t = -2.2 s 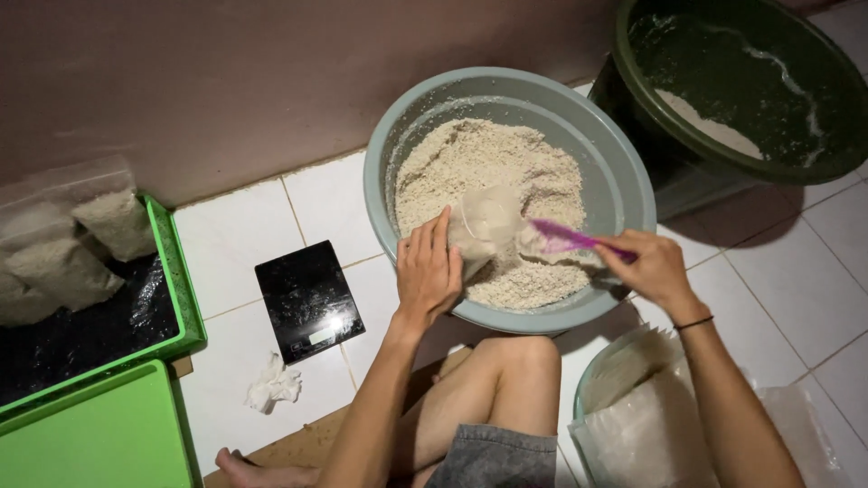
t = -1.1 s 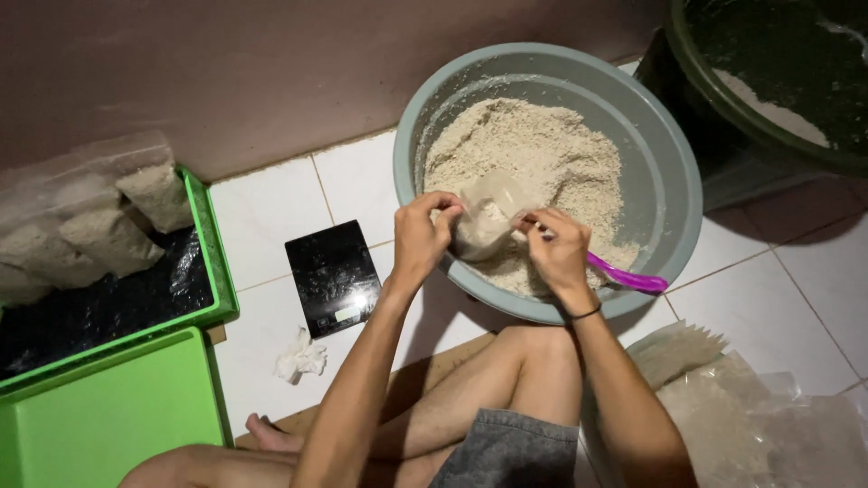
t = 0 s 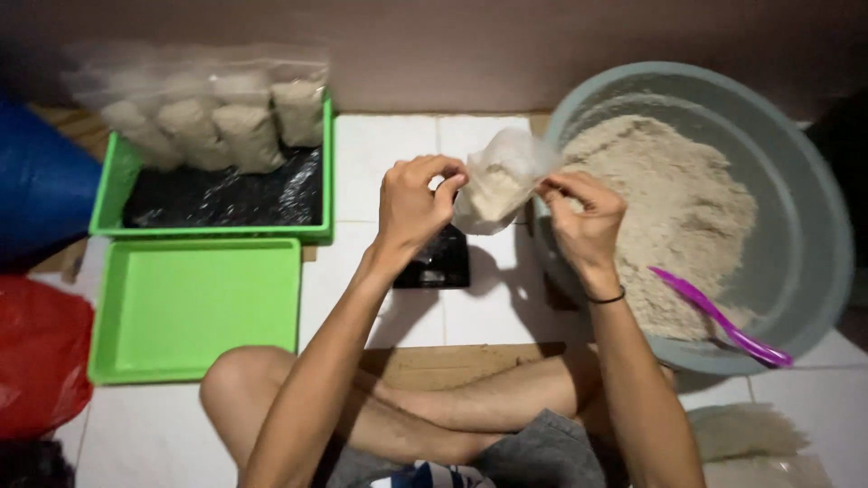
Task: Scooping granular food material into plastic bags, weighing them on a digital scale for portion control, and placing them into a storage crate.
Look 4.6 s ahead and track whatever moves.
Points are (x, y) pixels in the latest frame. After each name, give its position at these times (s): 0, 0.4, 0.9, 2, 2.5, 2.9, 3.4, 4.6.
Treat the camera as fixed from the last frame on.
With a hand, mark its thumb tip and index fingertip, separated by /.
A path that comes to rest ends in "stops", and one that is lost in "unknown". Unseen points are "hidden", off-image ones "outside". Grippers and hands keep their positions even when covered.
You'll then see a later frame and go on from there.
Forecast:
clear zip bag of grain: (496, 187) (436, 219) (437, 220) (437, 220) (433, 216) (426, 223) stops
left hand: (464, 179)/(465, 177) (407, 217)/(412, 214) (381, 260)/(386, 249) (388, 254)/(397, 250) (445, 247)/(419, 176) (432, 225)/(425, 202) (409, 215)/(404, 206) (416, 214)/(411, 214)
right hand: (541, 185)/(542, 182) (466, 216)/(463, 208) (479, 238)/(479, 220) (476, 251)/(469, 242) (442, 243)/(465, 181) (430, 231)/(441, 196) (441, 214)/(451, 201) (420, 218)/(436, 185)

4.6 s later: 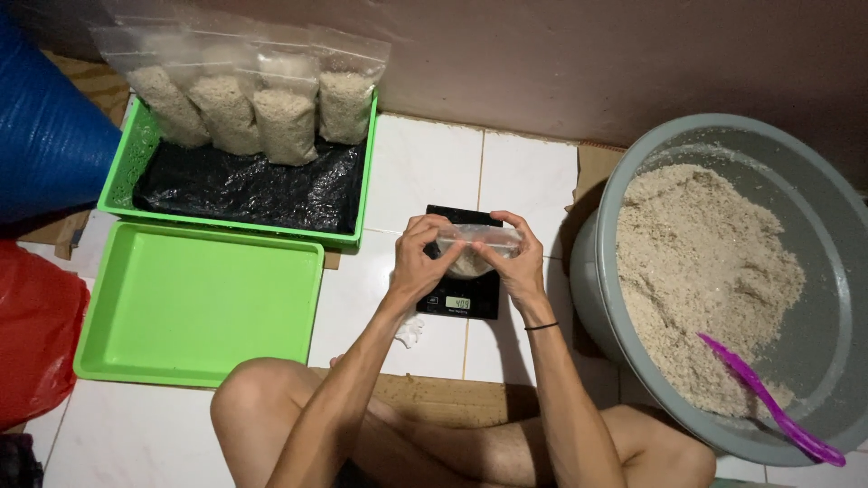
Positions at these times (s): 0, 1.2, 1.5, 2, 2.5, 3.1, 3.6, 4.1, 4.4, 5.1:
left hand: (466, 242)/(460, 241) (453, 242)/(445, 238) (453, 240)/(448, 238) (447, 239)/(442, 236) (450, 240)/(444, 240) (456, 241)/(448, 239) (447, 242)/(448, 235) (445, 242)/(450, 240) (447, 243)/(452, 239) (452, 246)/(451, 229)
right hand: (470, 247)/(492, 213) (483, 246)/(509, 216) (493, 250)/(521, 219) (507, 249)/(541, 221) (507, 250)/(534, 218) (482, 249)/(507, 209) (473, 252)/(474, 224) (480, 250)/(473, 218) (497, 252)/(504, 231) (510, 248)/(512, 245)

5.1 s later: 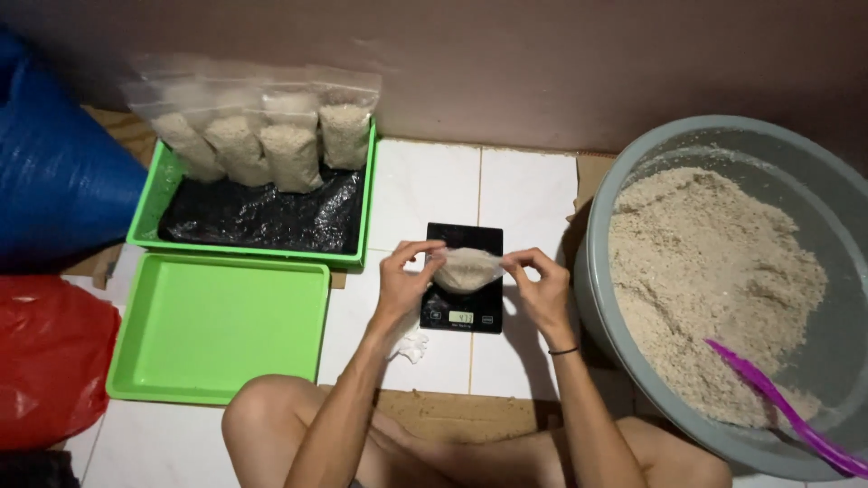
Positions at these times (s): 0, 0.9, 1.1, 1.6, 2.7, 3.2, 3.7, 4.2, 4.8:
clear zip bag of grain: (467, 270) (447, 282) (389, 238) (343, 158) (345, 149) (342, 161) (342, 161) (332, 158) (333, 157)
left hand: (447, 262)/(444, 245) (478, 312)/(412, 275) (425, 261)/(353, 239) (366, 187)/(315, 155) (363, 171)/(323, 159) (347, 221)/(359, 226) (361, 244)/(364, 225) (357, 247)/(365, 235) (365, 244)/(374, 231)
right hand: (503, 261)/(504, 258) (521, 310)/(530, 282) (521, 314)/(527, 301) (505, 312)/(505, 304) (496, 317)/(492, 305) (491, 325)/(487, 313) (405, 204)/(415, 185) (345, 130)/(340, 125) (357, 123)/(350, 120)

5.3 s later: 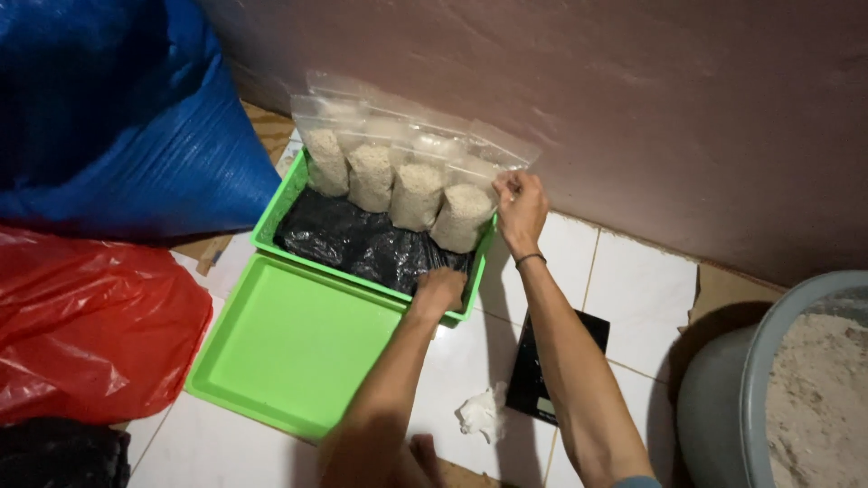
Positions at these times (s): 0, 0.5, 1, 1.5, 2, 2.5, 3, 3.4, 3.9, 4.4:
left hand: (454, 295)/(457, 295) (451, 303)/(447, 291) (457, 301)/(451, 292) (459, 297)/(448, 296) (462, 310)/(462, 302) (505, 403)/(511, 397) (504, 413)/(508, 406) (506, 419)/(509, 412) (531, 450)/(542, 425) outside/(596, 426)
right hand: (494, 185)/(503, 179) (455, 229)/(441, 217) (455, 226)/(440, 214) (454, 236)/(452, 231) (593, 464)/(583, 447) outside outside outside outside (578, 443)/(572, 436)

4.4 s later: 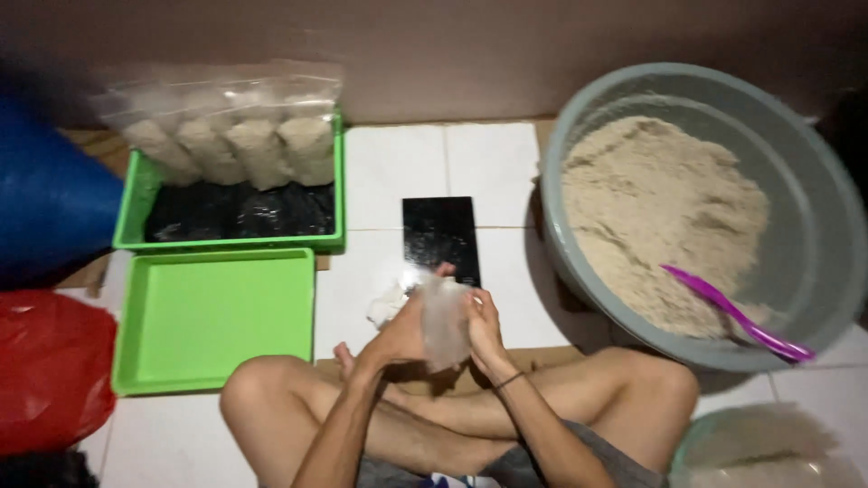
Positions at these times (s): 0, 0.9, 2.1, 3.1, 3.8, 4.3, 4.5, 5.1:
empty clear zip bag: (445, 323) (432, 295) (443, 288) (447, 292) (452, 292) (455, 299) (456, 294) (453, 276)
left hand: (450, 358)/(441, 262) (454, 338)/(443, 256) (414, 271)/(414, 260) (405, 276)/(412, 274) (415, 288)/(416, 287) (414, 282)/(417, 289) (416, 274)/(419, 279) (436, 293)/(407, 240)
right hand: (468, 295)/(464, 294) (449, 299)/(456, 273) (509, 298)/(502, 284) (525, 302)/(511, 284) (532, 302)/(516, 286) (533, 303)/(516, 289) (530, 304)/(515, 288) (524, 290)/(509, 275)

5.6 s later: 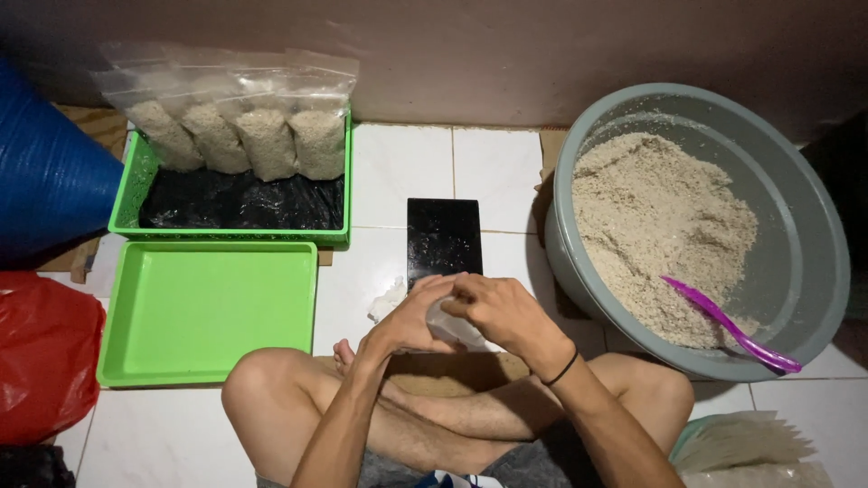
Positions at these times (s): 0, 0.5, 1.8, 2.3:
empty clear zip bag: (457, 325) (456, 319) (460, 314) (465, 310)
left hand: (457, 356)/(470, 292) (450, 362)/(458, 302) (456, 360)/(470, 284) (475, 357)/(464, 265)
right hand: (460, 301)/(461, 316) (448, 316)/(445, 297) (456, 311)/(461, 287) (489, 307)/(478, 297)

